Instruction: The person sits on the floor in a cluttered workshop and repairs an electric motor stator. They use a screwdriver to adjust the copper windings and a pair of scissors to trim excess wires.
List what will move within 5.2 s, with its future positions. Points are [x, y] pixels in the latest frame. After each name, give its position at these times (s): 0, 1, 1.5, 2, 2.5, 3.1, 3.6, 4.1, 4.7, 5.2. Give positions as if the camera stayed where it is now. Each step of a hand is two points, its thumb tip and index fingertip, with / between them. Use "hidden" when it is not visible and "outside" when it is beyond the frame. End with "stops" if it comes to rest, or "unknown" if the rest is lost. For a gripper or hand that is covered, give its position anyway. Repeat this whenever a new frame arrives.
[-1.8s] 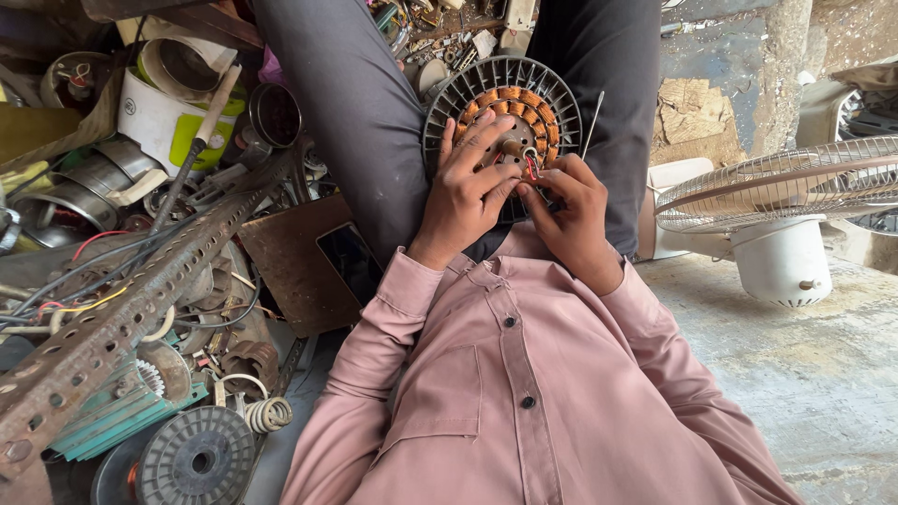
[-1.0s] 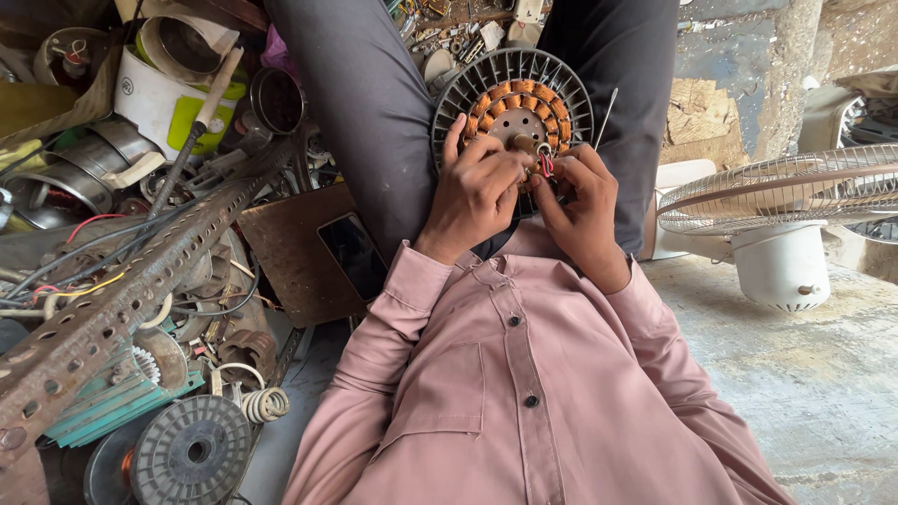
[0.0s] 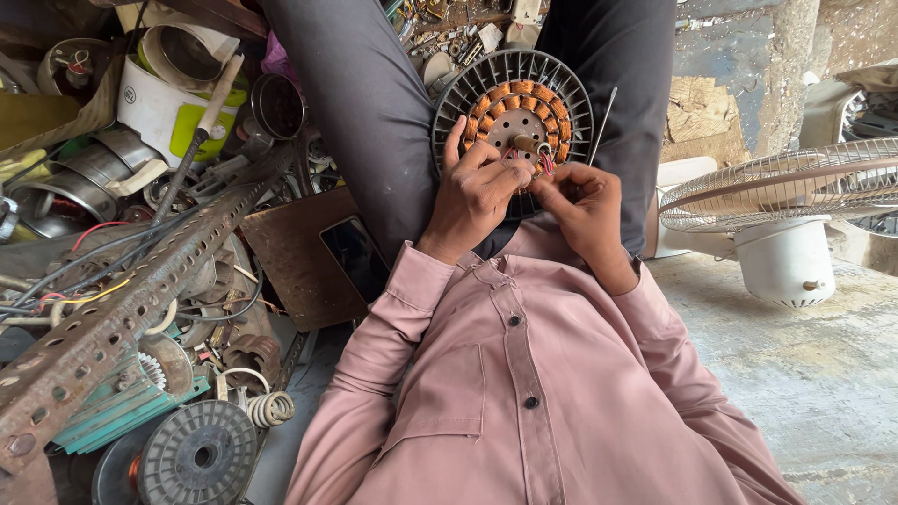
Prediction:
orange-handled scissors: hidden hidden hidden hidden hidden hidden outside outside [611, 135] [616, 144]
left hand: [522, 174]/[531, 171] [514, 168]/[516, 164] [534, 184]/[536, 168] [537, 183]/[531, 175] [537, 184]/[532, 175] [534, 184]/[523, 180] [534, 186]/[529, 179] [541, 180]/[537, 176] [529, 181]/[524, 176] [531, 181]/[528, 174]
right hand: [541, 181]/[545, 184] [528, 185]/[541, 174] [548, 180]/[551, 173] [565, 180]/[577, 168] [573, 184]/[585, 167] outside outside outside [590, 154]/[606, 121] [594, 167]/[608, 134]

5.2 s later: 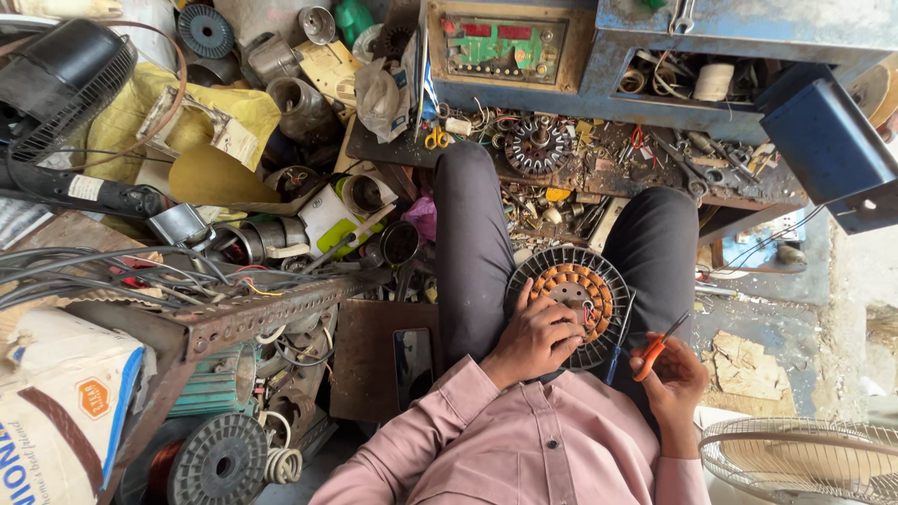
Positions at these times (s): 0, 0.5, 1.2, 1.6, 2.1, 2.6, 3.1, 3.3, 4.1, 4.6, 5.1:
orange-handled scissors: [657, 346] [646, 347] [632, 366] [611, 377] [608, 377] [603, 374] [604, 370] [603, 370] [598, 371] [609, 372] [667, 355]
right hand: [635, 360]/[651, 337] [623, 357]/[643, 332] [615, 382]/[629, 356] [611, 407]/[618, 373] [612, 408]/[613, 371] [609, 402]/[615, 371] [607, 398]/[617, 372] [607, 396]/[616, 371] [596, 391]/[606, 374] [608, 394]/[616, 374] [647, 373]/[648, 351]

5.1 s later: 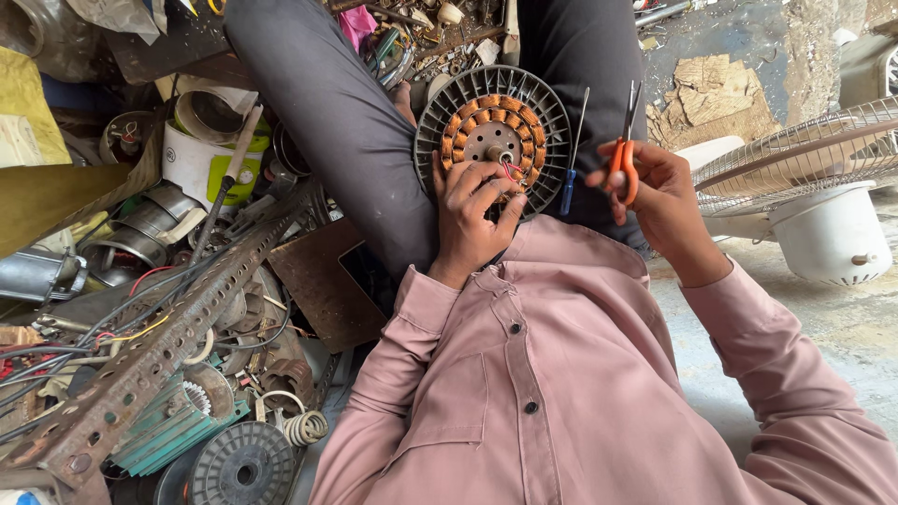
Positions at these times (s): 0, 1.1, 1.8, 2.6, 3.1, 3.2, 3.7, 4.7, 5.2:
orange-handled scissors: [624, 150] [645, 150] [554, 218] [560, 202] stops
right hand: [607, 182]/[602, 153] [627, 163]/[639, 134] [564, 248]/[559, 214] [565, 229]/[565, 198] [569, 219]/[564, 190] [566, 221]/[562, 191] stops

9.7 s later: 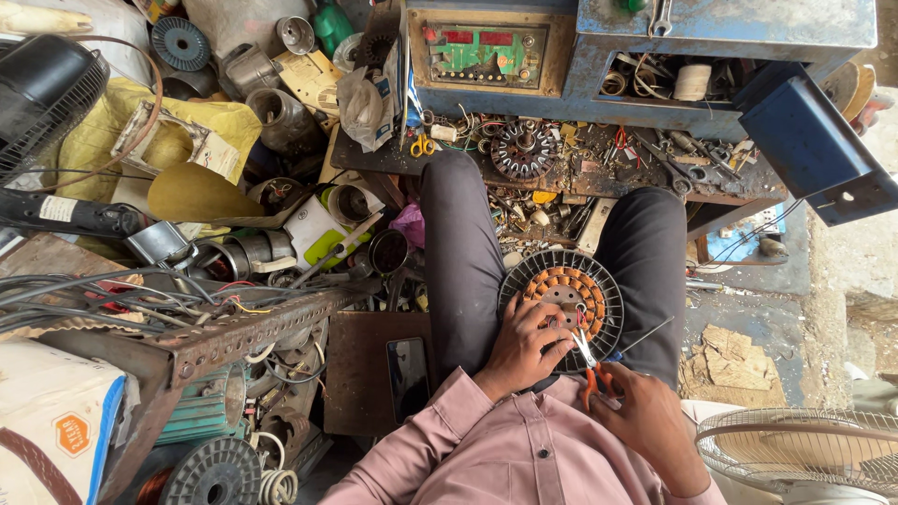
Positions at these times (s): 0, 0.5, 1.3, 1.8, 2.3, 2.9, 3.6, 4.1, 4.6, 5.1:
right hand: [588, 398]/[601, 368] [601, 392]/[602, 363] [590, 395]/[594, 368] [601, 395]/[605, 364] [595, 406]/[601, 371] [588, 404]/[591, 373] [587, 403]/[592, 375] stops

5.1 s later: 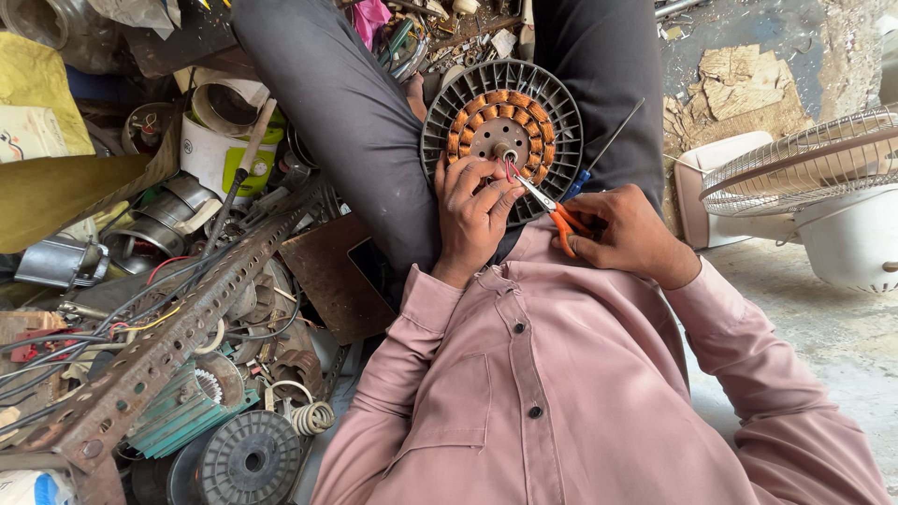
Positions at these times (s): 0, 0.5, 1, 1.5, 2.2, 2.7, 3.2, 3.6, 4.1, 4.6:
orange-handled scissors: [554, 209] [549, 209] [551, 209] [546, 206] [548, 208] [551, 211] [549, 211] [559, 206] [754, 92] [723, 107]
left hand: [524, 191]/[513, 188] [522, 192]/[513, 185] [521, 191]/[511, 184] [522, 190]/[510, 186] [521, 191]/[510, 186] [521, 191]/[509, 188] [520, 190]/[509, 184] [520, 190]/[510, 183] [514, 193]/[508, 176] [511, 192]/[506, 170]
right hand: [568, 243]/[561, 212] [566, 240]/[555, 208] [563, 243]/[558, 213] [558, 241]/[554, 212] [561, 241]/[554, 213] [568, 245]/[559, 214] [566, 244]/[557, 213] [576, 235]/[566, 214] [772, 106]/[742, 95] [713, 115]/[708, 104]

